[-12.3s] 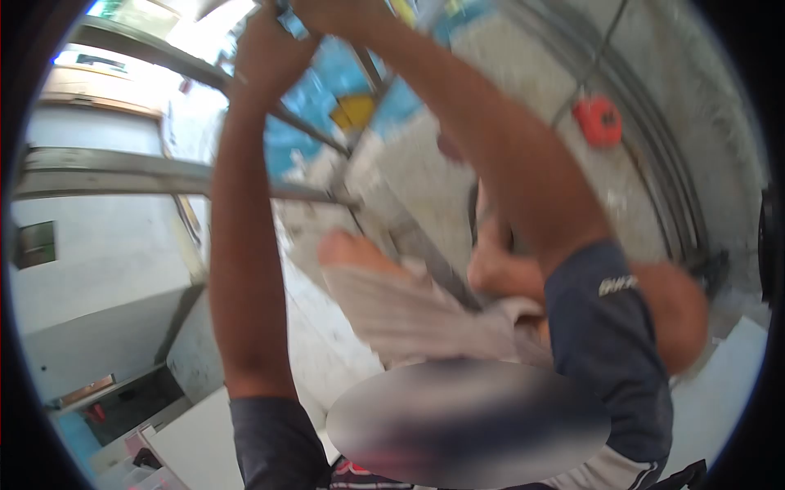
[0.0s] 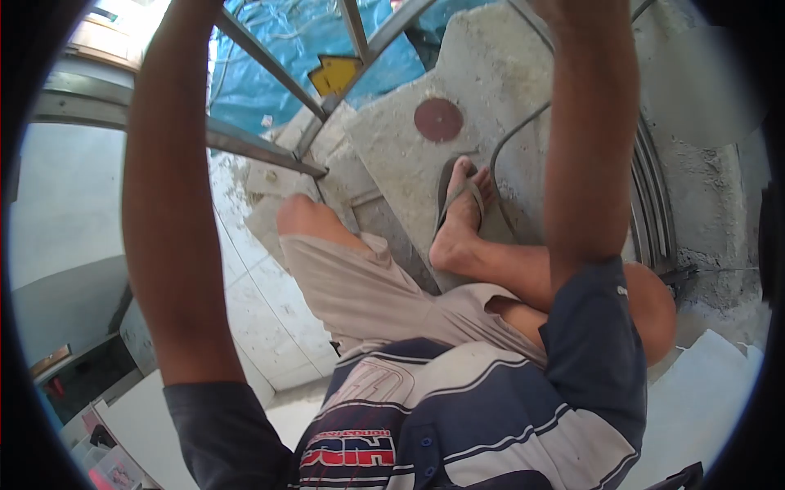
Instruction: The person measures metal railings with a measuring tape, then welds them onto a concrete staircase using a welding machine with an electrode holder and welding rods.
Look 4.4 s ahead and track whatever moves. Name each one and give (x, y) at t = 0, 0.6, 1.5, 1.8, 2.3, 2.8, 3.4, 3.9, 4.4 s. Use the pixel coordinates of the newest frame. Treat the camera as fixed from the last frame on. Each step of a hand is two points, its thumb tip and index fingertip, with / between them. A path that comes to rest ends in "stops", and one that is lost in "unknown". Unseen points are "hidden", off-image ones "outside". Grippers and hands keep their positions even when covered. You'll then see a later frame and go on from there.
square steel tube: (352, 24) hidden hidden hidden hidden hidden outside outside outside

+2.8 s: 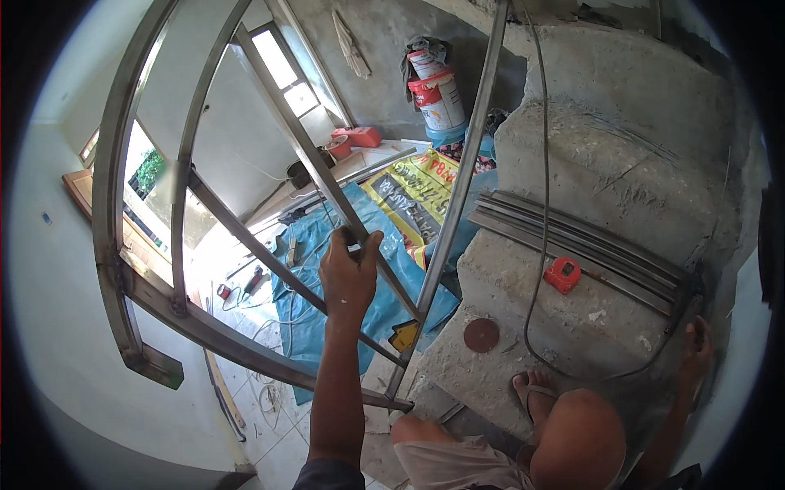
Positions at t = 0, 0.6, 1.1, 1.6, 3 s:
black electrode holder: (678, 306) (678, 306) (686, 301) (689, 306) (537, 380)
square steel tube: (325, 181) (349, 236) (355, 244) (385, 268) (388, 277)
thin welding rod: (328, 214) (330, 191) (335, 196) hidden hidden
left hand: (377, 234)/(358, 235) (361, 231)/(347, 227) (360, 233)/(347, 230) (378, 233)/(359, 231) (365, 241)/(352, 234)
right hand: (693, 327)/(698, 318) (690, 329)/(698, 324) (686, 301)/(696, 310) (673, 301)/(688, 296) (529, 410)/(544, 368)

